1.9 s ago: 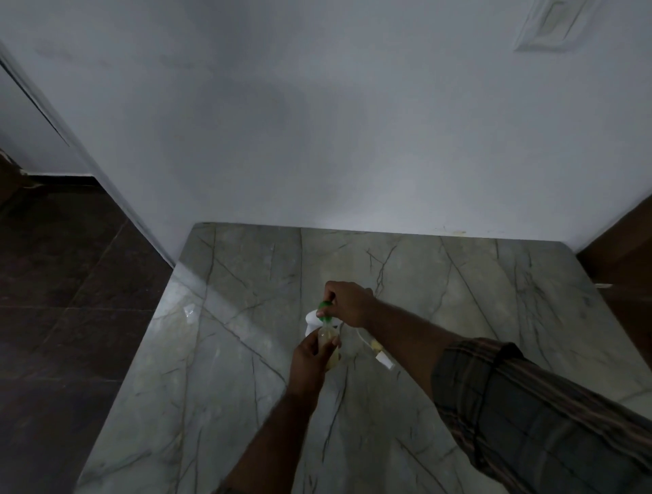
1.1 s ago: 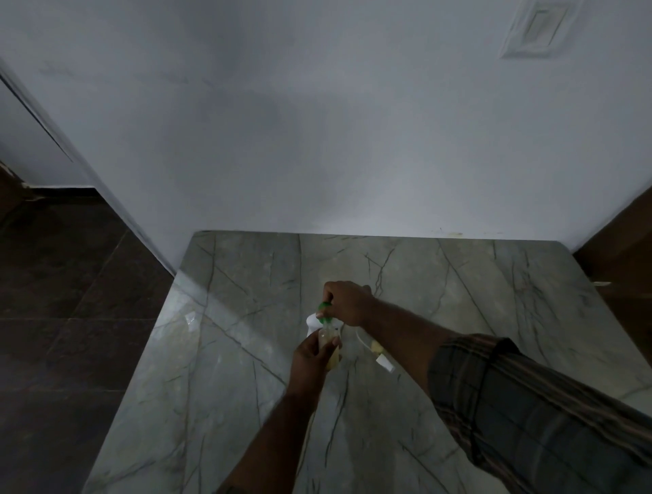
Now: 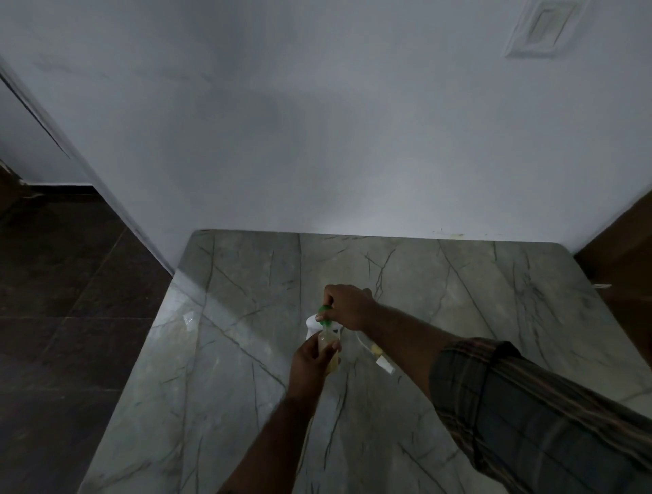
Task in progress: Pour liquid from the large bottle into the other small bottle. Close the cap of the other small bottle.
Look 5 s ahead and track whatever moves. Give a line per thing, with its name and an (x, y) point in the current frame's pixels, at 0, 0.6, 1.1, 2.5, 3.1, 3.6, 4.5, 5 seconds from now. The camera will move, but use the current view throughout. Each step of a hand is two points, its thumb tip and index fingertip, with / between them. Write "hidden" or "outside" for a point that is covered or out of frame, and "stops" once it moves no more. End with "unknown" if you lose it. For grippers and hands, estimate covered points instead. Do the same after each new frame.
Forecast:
small clear bottle: (328, 348) (328, 350) (329, 350) (329, 339) (325, 340) (326, 351) (349, 352) (354, 353)
white spray cap with tube: (384, 364) (384, 364) (384, 364) (384, 364) (384, 364) (386, 365) (411, 342) (393, 325)
left hand: (339, 340)/(340, 336) (338, 344)/(338, 338) (339, 344)/(340, 337) (339, 334)/(339, 326) (337, 338)/(335, 327) (338, 349)/(335, 337) (362, 358)/(353, 345) (366, 358)/(353, 339)
right hand: (316, 316)/(328, 309) (316, 315)/(329, 307) (316, 315)/(328, 306) (316, 310)/(329, 302) (342, 296)/(349, 301) (381, 374)/(394, 358) (402, 349)/(403, 342) (383, 326)/(388, 332)

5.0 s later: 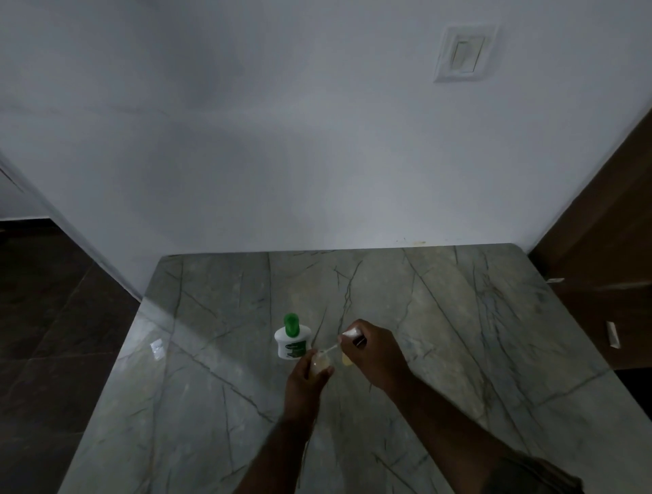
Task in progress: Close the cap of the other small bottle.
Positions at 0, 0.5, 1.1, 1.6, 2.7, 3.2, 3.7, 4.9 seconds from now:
small clear bottle: (320, 366) (320, 363) (320, 365) (323, 366) (327, 363) (332, 364) (363, 374) (386, 351)
white spray cap with tube: (351, 334) (352, 323) (326, 345) (327, 348) (332, 344) (337, 346) (368, 357) (390, 339)
left hand: (331, 369)/(319, 352) (332, 367)/(321, 350) (332, 368)/(324, 350) (333, 368)/(333, 352) (341, 363)/(336, 343) (343, 368)/(340, 352) (356, 385)/(348, 355) (328, 386)/(324, 365)
right hand: (341, 336)/(347, 341) (342, 327)/(350, 334) (322, 352)/(322, 344) (318, 362)/(315, 337) (328, 351)/(329, 341) (326, 364)/(338, 346) (352, 376)/(363, 363) (383, 358)/(389, 339)

